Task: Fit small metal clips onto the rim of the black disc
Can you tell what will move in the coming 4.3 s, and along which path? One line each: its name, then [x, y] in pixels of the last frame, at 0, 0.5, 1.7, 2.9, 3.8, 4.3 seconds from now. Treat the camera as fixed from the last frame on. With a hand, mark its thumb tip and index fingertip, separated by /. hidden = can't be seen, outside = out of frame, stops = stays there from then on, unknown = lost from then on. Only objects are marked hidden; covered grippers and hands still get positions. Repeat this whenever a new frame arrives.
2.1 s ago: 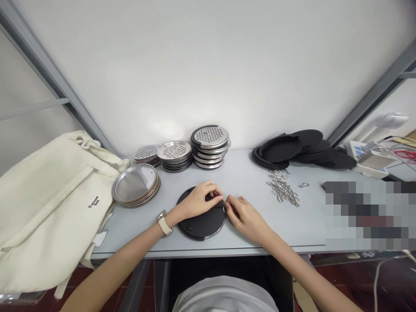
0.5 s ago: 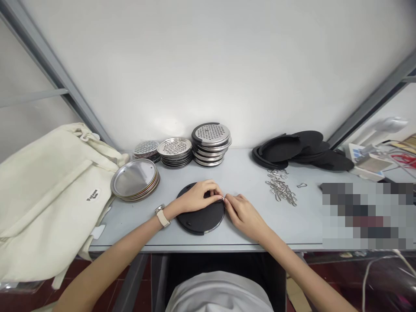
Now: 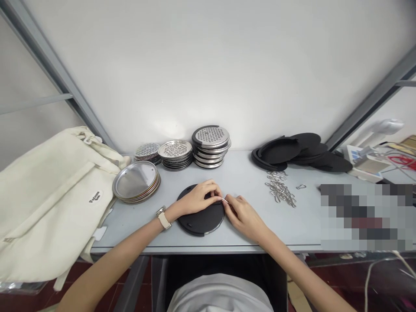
left hand: [222, 197]/[221, 199] [220, 192]/[222, 192] [224, 205]/[226, 197] [223, 209]/[226, 201] stops

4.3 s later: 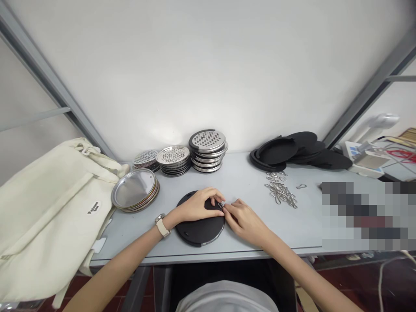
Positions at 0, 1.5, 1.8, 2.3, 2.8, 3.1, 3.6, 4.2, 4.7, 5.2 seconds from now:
left hand: [224, 214]/[225, 203] [222, 213]/[225, 204] [223, 215]/[225, 203] [224, 215]/[225, 203] [224, 215]/[226, 203] [223, 213]/[225, 205] [221, 203]/[222, 205] [219, 201]/[221, 204] [220, 210]/[224, 204] [219, 215]/[225, 206]

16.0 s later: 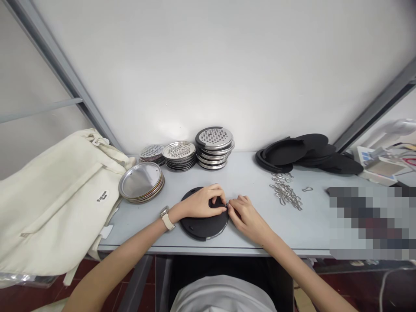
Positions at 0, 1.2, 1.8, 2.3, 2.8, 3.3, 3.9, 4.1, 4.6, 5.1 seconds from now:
left hand: [224, 209]/[225, 206] [226, 210]/[224, 205] [225, 210]/[227, 202] [226, 210]/[231, 192] [224, 209]/[230, 197] [224, 208]/[229, 199] [223, 208]/[228, 199] [223, 208]/[228, 201] [225, 207]/[222, 203] [226, 209]/[224, 204]

